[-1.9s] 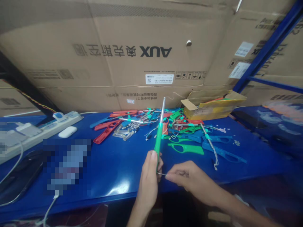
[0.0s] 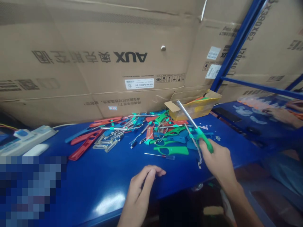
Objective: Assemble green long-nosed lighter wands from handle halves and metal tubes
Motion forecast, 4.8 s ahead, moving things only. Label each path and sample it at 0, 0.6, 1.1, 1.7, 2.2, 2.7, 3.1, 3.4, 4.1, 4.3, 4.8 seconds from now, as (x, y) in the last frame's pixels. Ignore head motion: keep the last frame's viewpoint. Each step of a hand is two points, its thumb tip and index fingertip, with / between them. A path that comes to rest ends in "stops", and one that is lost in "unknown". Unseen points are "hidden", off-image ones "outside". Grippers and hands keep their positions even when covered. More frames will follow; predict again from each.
assembled green long-nosed lighter: (198, 131) (202, 94) (198, 99) (198, 99) (195, 100) (193, 100) stops
green plastic handle half: hidden hidden hidden hidden hidden hidden hidden hidden (171, 132) (172, 131) (170, 118)
left hand: (155, 170)/(163, 173) (137, 171)/(148, 160) (154, 170)/(158, 168) (132, 123)/(129, 125) (128, 129)/(126, 132) (132, 131)/(131, 136) (138, 134)/(135, 141) (148, 140)/(147, 137) (141, 152)/(135, 153) (144, 149)/(139, 149) (157, 150)/(157, 140)
right hand: (200, 141)/(204, 152) (209, 95)/(214, 99) (188, 129)/(185, 124) (193, 130)/(190, 126) (174, 100)/(174, 97) unknown

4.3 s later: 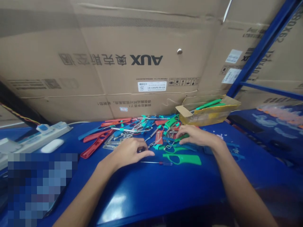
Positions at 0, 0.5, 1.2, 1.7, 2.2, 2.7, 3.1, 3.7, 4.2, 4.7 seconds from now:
green plastic handle half: (182, 137) (183, 124) (150, 133) (145, 182) (142, 167) stops
metal tube with teal collar and wires: (124, 130) (124, 130) (124, 130) (129, 134) (133, 132) (138, 129) (128, 149) (113, 186) (112, 181) (113, 184)
left hand: (154, 154)/(148, 154) (168, 157)/(168, 147) (149, 133)/(155, 130) (130, 132)/(131, 127) (134, 132)/(138, 129) (136, 131)/(141, 127) (130, 155)/(134, 145) (117, 189)/(123, 180) (116, 185)/(124, 172) (116, 189)/(123, 181)
right hand: (177, 143)/(175, 140) (181, 114)/(183, 114) (152, 142)/(147, 131) (151, 186)/(147, 177) (151, 149)/(147, 142) (158, 135)/(156, 130) (154, 145)/(152, 145) (147, 171)/(142, 168) (149, 172)/(144, 171) (151, 174)/(145, 172)

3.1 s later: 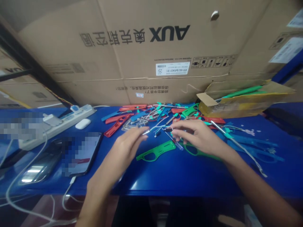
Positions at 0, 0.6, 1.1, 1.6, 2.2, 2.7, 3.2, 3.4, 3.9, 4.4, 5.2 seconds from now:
green plastic handle half: (157, 151) (157, 151) (157, 151) (157, 151) (157, 151) (157, 151) (161, 155) (165, 153) (165, 153) (164, 152) (165, 155)
metal tube with teal collar and wires: (145, 132) (131, 162) (130, 158) (131, 161) (127, 163) (127, 163) (137, 163) (140, 156) (141, 152) (143, 151) (142, 157)
left hand: (147, 138)/(150, 130) (134, 166)/(140, 159) (133, 162)/(140, 152) (133, 165)/(139, 160) (135, 165)/(138, 160) (135, 164)/(137, 161) (141, 162)/(147, 157) (145, 158)/(151, 154) (144, 155)/(149, 150) (145, 153)/(150, 150) (147, 158)/(151, 155)
right hand: (171, 131)/(168, 132) (161, 155)/(156, 152) (164, 156)/(159, 154) (165, 159)/(159, 155) (164, 160)/(158, 158) (163, 159)/(157, 158) (174, 161)/(167, 158) (176, 160)/(170, 159) (174, 163)/(169, 161) (173, 161)/(169, 160) (174, 167)/(170, 165)

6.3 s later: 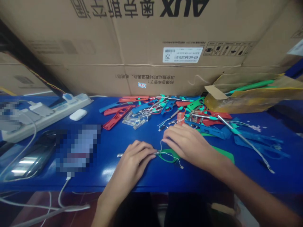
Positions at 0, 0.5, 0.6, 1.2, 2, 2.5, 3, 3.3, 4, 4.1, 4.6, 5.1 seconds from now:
green plastic handle half: (170, 154) (171, 154) (170, 154) (172, 152) (173, 151) (173, 151) (173, 151) (172, 150) (177, 148) (178, 149) (181, 149) (181, 149)
left hand: (154, 156)/(160, 154) (154, 156)/(164, 150) (154, 156)/(164, 150) (155, 156)/(159, 153) (153, 154)/(159, 153) (154, 154)/(159, 152) (154, 154)/(158, 152) (154, 154)/(159, 152) (158, 156)/(158, 148) (160, 153)/(158, 142) (151, 94)/(149, 97) (178, 130)/(178, 125)
right hand: (164, 140)/(167, 141) (161, 138)/(162, 139) (166, 139)/(166, 141) (179, 166)/(180, 165) (183, 153)/(180, 154) (185, 154)/(179, 154) (184, 158)/(179, 146) (181, 160)/(174, 153) (196, 127)/(190, 119) (197, 109)/(192, 104) (196, 112)/(189, 111) (184, 127)/(180, 126)

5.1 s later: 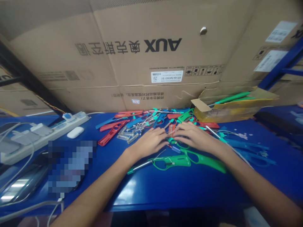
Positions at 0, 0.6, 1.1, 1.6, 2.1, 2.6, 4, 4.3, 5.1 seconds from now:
metal tube with teal collar and wires: (139, 167) (139, 167) (136, 161) (149, 157) (149, 155) (137, 156) hidden hidden hidden
left hand: (169, 143)/(170, 138) (158, 154)/(152, 152) (150, 160)/(150, 161) (148, 157)/(148, 159) (151, 158)/(154, 153) (157, 147)/(155, 147) (158, 154)/(159, 156) (156, 154)/(156, 158) (158, 155)/(157, 161)
right hand: (175, 139)/(172, 139) (173, 157)/(171, 147) (173, 170)/(174, 160) (171, 169)/(171, 160) (172, 166)/(168, 153) (169, 143)/(167, 136) (181, 170)/(173, 164) (184, 176)/(173, 166) (183, 170)/(183, 167)

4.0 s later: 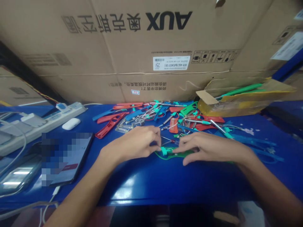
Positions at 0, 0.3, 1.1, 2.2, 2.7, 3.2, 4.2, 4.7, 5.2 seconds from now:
small teal plastic trigger piece: (164, 151) (164, 152) (165, 153) (170, 151) (170, 152) (170, 151) stops
left hand: (158, 148)/(159, 151) (157, 148)/(157, 152) (159, 150)/(158, 155) (163, 148)/(162, 151) (166, 149)/(162, 150) (166, 150)/(162, 149) (166, 145)/(164, 146) (162, 145)/(166, 150) (162, 144)/(164, 148)
right hand: (184, 166)/(175, 159) (187, 172)/(174, 161) (185, 166)/(185, 163) (189, 176)/(189, 167) (191, 180)/(184, 169) (193, 181)/(183, 169) (177, 155)/(171, 148) (177, 155)/(168, 147) (177, 155)/(167, 147)

